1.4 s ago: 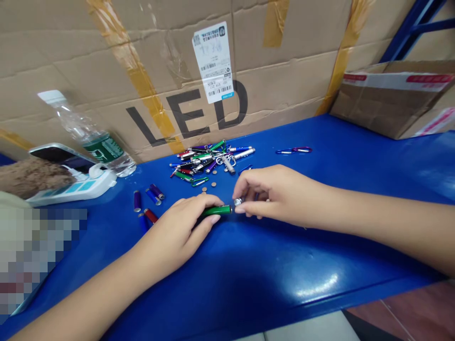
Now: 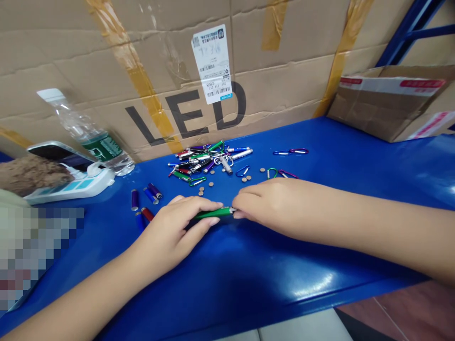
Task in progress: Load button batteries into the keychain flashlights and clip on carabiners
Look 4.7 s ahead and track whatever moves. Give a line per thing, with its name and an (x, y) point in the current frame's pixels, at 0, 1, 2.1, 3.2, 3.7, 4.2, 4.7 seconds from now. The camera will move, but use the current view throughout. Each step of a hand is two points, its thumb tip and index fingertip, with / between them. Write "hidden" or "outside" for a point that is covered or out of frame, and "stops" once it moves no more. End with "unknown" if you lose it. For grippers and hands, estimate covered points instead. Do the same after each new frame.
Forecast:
green keychain flashlight: (215, 213) (210, 209) (200, 198) (218, 211) (217, 212) (207, 214) (205, 213)
silver flashlight end cap: (233, 210) (227, 202) (219, 191) (236, 207) (238, 207) (232, 203) (228, 201)
green carabiner: (272, 172) (272, 172) hidden (228, 196) (231, 197) (235, 188) (232, 191)
left hand: (218, 219)/(223, 211) (211, 212)/(219, 205) (207, 203)/(210, 193) (219, 216)/(231, 202) (219, 217)/(232, 204) (217, 219)/(228, 204) (216, 214)/(228, 201)
right hand: (240, 212)/(243, 215) (223, 196)/(241, 215) (263, 176)/(271, 180) (231, 206)/(237, 213) (235, 211)/(243, 210) (238, 197)/(245, 196) (237, 201)/(244, 200)

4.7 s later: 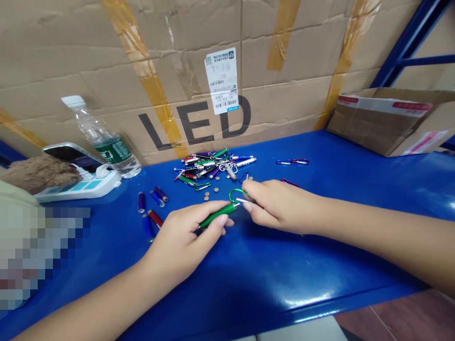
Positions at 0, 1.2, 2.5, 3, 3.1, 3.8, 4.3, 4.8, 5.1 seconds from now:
green keychain flashlight: (218, 215) (210, 198) hidden (200, 187) stops
silver flashlight end cap: (235, 206) (227, 190) hidden hidden hidden hidden hidden hidden hidden
left hand: (224, 217)/(235, 206) (220, 195)/(222, 189) (211, 195)/(214, 193) (252, 244)/(256, 287) (253, 249)/(254, 290) (257, 260)/(248, 295) (249, 260)/(249, 296) (252, 275)/(257, 304) (253, 279)/(257, 306)
right hand: (243, 206)/(249, 206) (232, 196)/(249, 209) (255, 230)/(266, 211) (269, 257)/(280, 252) (272, 261)/(280, 257) (257, 254)/(262, 245) (251, 244)/(255, 238) (248, 256)/(257, 236) (249, 262)/(259, 236)

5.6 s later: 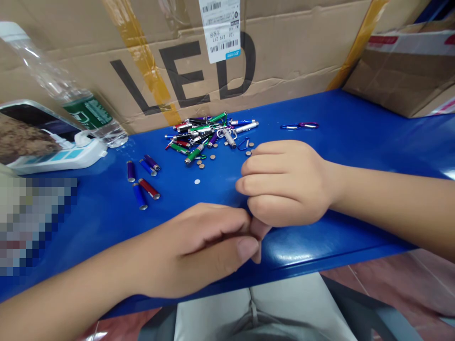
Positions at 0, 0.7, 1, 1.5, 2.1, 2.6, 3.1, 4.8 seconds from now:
red keychain flashlight: (149, 189) (149, 189) (149, 189) (163, 185) (183, 197) (197, 202) (201, 159) (191, 157)
left hand: (259, 240)/(252, 264) (153, 176)/(152, 175) (146, 184)/(151, 182) (157, 193)/(162, 187) (190, 215)/(197, 198) (210, 210)/(215, 194) (208, 168)/(210, 162) (200, 165)/(202, 156)
right hand: (245, 222)/(257, 200) (249, 138)/(244, 138) (254, 130)/(247, 129) (253, 144)/(246, 145) (270, 164)/(258, 163) (267, 165)/(253, 167) (244, 147)/(236, 150) unknown

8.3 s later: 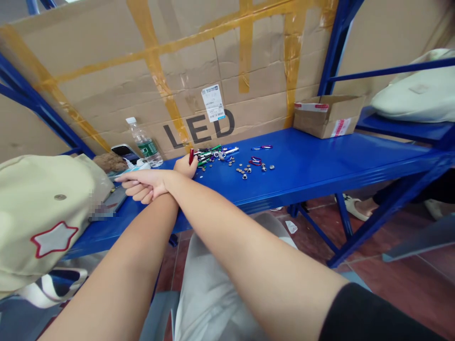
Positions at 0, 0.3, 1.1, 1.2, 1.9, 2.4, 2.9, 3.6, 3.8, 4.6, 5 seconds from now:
red keychain flashlight: (191, 156) (192, 158) (200, 162) (202, 164) (210, 163) (210, 164) (205, 161) (207, 161) (209, 164) stops
left hand: (197, 157)/(197, 162) (199, 158)/(197, 166) (206, 161)/(202, 170) (209, 164)/(204, 172) (215, 165)/(217, 164) (215, 166)/(218, 166) (211, 163)/(210, 167) (211, 162)/(214, 164) (214, 165)/(216, 167) (214, 166)/(214, 170) (214, 167)/(213, 169)
right hand: (113, 181)/(136, 183) (209, 127)/(215, 134) (238, 166)/(238, 167) (235, 166)/(236, 165) (216, 157)/(213, 157) (215, 157)/(212, 157) (224, 155)/(222, 156) (236, 170)/(236, 170) (222, 158)/(222, 157) (237, 168)/(236, 167) (242, 170)/(239, 170)

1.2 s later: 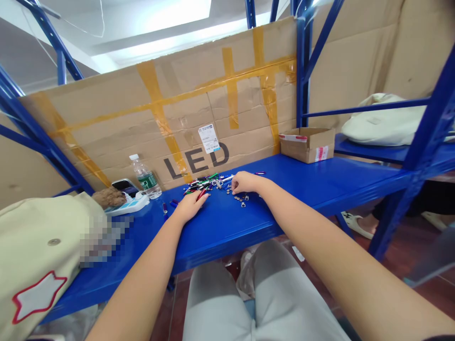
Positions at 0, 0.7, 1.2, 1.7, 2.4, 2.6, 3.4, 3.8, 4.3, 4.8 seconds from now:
red keychain flashlight: (201, 194) (209, 192) (209, 193) (204, 191) (206, 191) (208, 193) (207, 194) (207, 194) (211, 196) (212, 196)
left hand: (208, 194)/(203, 201) (214, 195)/(216, 192) (214, 195)/(217, 195) (210, 193)/(209, 197) (211, 192)/(213, 194) (213, 195)/(215, 196) (213, 195)/(213, 199) (213, 196)/(212, 198) (215, 198)/(215, 199) (217, 200)/(216, 202)
right hand: (233, 193)/(234, 193) (214, 187)/(212, 187) (214, 187)/(211, 187) (222, 185)/(220, 186) (234, 198)/(234, 198) (220, 187)/(220, 187) (235, 196)/(235, 195) (240, 197)/(238, 197) (220, 186)/(220, 182) (219, 191)/(219, 187)

